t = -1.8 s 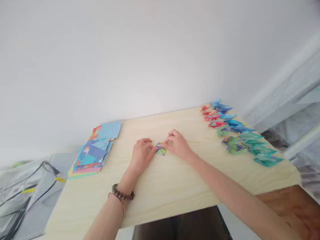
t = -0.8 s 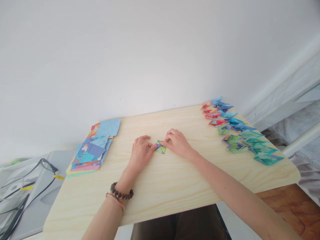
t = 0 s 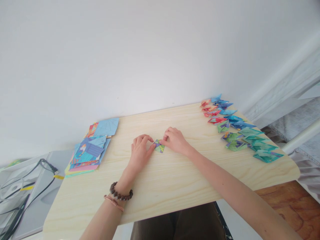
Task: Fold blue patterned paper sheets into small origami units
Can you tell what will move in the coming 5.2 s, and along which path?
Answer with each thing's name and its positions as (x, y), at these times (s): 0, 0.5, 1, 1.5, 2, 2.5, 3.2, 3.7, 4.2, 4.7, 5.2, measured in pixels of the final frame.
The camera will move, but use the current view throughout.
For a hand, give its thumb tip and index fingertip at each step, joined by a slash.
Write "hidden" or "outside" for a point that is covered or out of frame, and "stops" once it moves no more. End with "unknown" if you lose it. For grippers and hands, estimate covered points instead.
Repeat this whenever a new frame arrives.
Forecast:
right hand: (159, 141)/(165, 143) (163, 141)/(163, 139) (163, 140)/(162, 139) (163, 141)/(161, 141) (164, 141)/(164, 140) (163, 141)/(162, 140) (163, 141)/(163, 141) (165, 143)/(159, 139) (162, 141)/(164, 144) (162, 144)/(162, 143) (163, 145)/(160, 145)

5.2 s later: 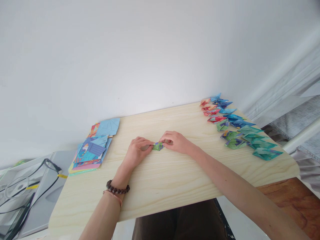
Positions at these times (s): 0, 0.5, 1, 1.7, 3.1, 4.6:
left hand: (153, 146)/(155, 144) (152, 148)/(156, 146) (151, 151)/(158, 148) (148, 152)/(158, 149) (144, 161)/(159, 151) (159, 146)/(159, 141)

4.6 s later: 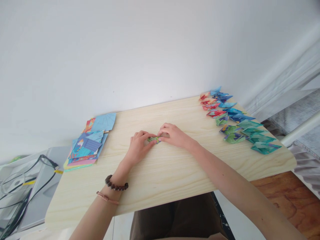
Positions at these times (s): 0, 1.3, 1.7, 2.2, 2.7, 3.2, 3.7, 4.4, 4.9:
green and purple patterned origami paper: (155, 139) (154, 141) (152, 136) (151, 138) (152, 138) (151, 134) (151, 133) (150, 137) (152, 138)
left hand: (156, 141)/(156, 136) (154, 140)/(154, 140) (150, 140)/(151, 135) (151, 138)/(150, 138) (148, 135)/(149, 131) (150, 138)/(150, 130) (149, 135)/(151, 134) (154, 141)/(152, 138) (153, 137)/(153, 141)
right hand: (160, 139)/(158, 137) (158, 139)/(159, 140) (159, 138)/(160, 141) (157, 136)/(155, 137) (157, 139)/(155, 134) (157, 135)/(154, 128) (156, 133)/(155, 131) (153, 136)/(153, 136) (156, 135)/(157, 138)

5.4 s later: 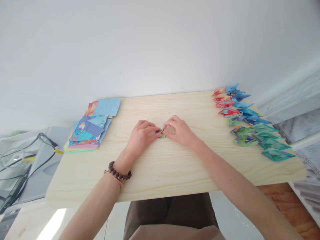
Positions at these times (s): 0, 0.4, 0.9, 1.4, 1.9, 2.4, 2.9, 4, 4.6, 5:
left hand: (161, 135)/(161, 130) (161, 138)/(163, 132) (159, 138)/(160, 129) (159, 138)/(161, 127) (159, 138)/(157, 124) (158, 137)/(158, 134) (159, 137)/(159, 133) (157, 136)/(159, 131) (157, 135)/(159, 132) (159, 137)/(158, 129)

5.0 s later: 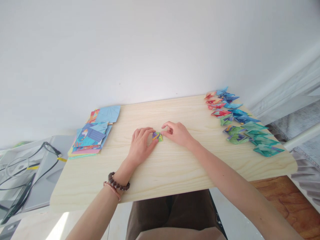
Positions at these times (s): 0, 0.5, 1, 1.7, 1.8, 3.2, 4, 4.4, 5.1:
green and purple patterned origami paper: (158, 136) (156, 133) (156, 134) (155, 135) (155, 135) (156, 134) (149, 128) (149, 127) (153, 131)
left hand: (156, 139)/(156, 132) (154, 133)/(155, 132) (154, 133)/(155, 134) (153, 131)/(154, 133) (153, 131)/(153, 132) (154, 134)/(154, 131) (142, 125)/(142, 126) (140, 125)/(140, 126) (152, 136)/(154, 129)
right hand: (163, 133)/(163, 129) (160, 136)/(160, 136) (159, 135)/(157, 134) (159, 133)/(158, 134) (159, 132)/(158, 133) (161, 132)/(160, 132) (162, 130)/(161, 130) (162, 128)/(161, 128) (163, 134)/(162, 136)

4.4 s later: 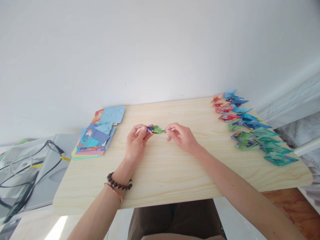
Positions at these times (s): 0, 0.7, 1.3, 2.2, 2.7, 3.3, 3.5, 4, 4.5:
green and purple patterned origami paper: (155, 130) (159, 134) (161, 137) (158, 140) (160, 139) (157, 139) (158, 140) (158, 138) (157, 140)
left hand: (146, 128)/(146, 128) (158, 139)/(159, 133) (160, 141)/(163, 138) (159, 146)/(160, 136) (155, 140)/(156, 140) (161, 143)/(161, 139) (159, 143)/(160, 141) (156, 140)/(156, 136) (160, 143)/(161, 137)
right hand: (169, 132)/(167, 131) (169, 137)/(167, 140) (165, 139)/(162, 139) (164, 137)/(163, 140) (164, 142)/(163, 141) (163, 142)/(161, 141) (164, 142)/(161, 142) (164, 139)/(162, 140) (164, 141)/(164, 140)

